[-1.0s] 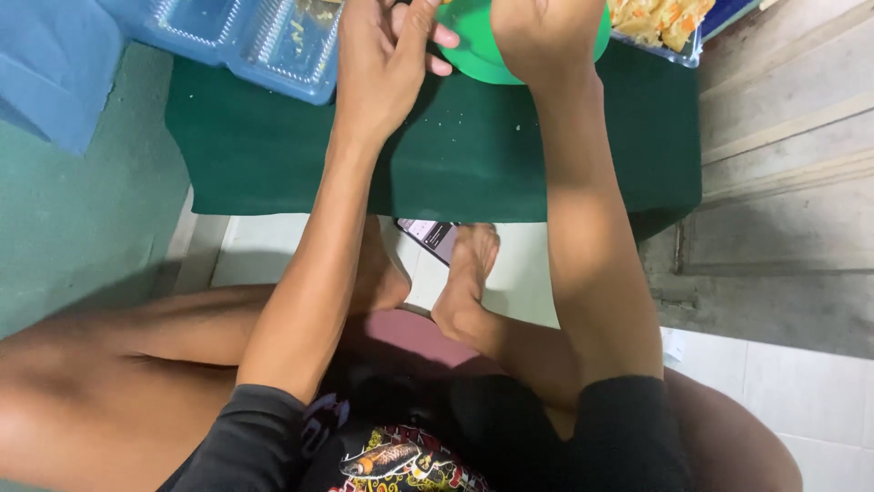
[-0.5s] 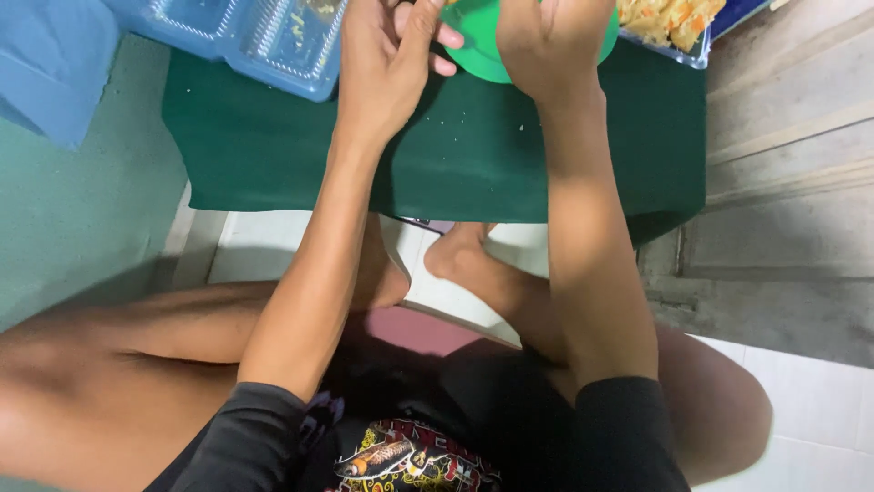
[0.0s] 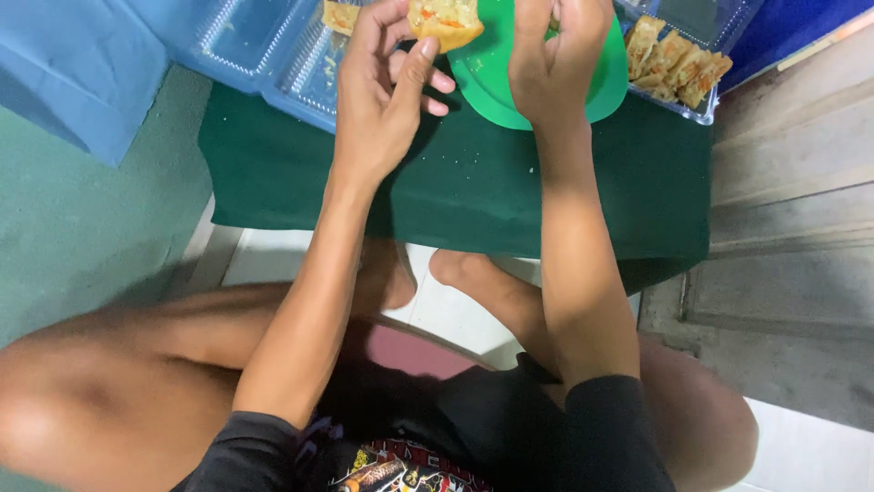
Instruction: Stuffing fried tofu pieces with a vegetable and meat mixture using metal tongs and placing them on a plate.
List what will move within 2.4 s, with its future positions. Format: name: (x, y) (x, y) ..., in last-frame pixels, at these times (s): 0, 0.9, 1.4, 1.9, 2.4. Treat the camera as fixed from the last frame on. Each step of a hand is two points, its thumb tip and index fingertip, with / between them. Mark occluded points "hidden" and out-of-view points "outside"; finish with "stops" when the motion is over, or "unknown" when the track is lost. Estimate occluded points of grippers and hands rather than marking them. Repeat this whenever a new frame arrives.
stuffed fried tofu piece: (445, 22) (450, 16) (453, 19) (455, 20) outside
left hand: (430, 48)/(418, 5) (436, 36)/outside (440, 37)/outside (443, 40)/outside (453, 11)/outside

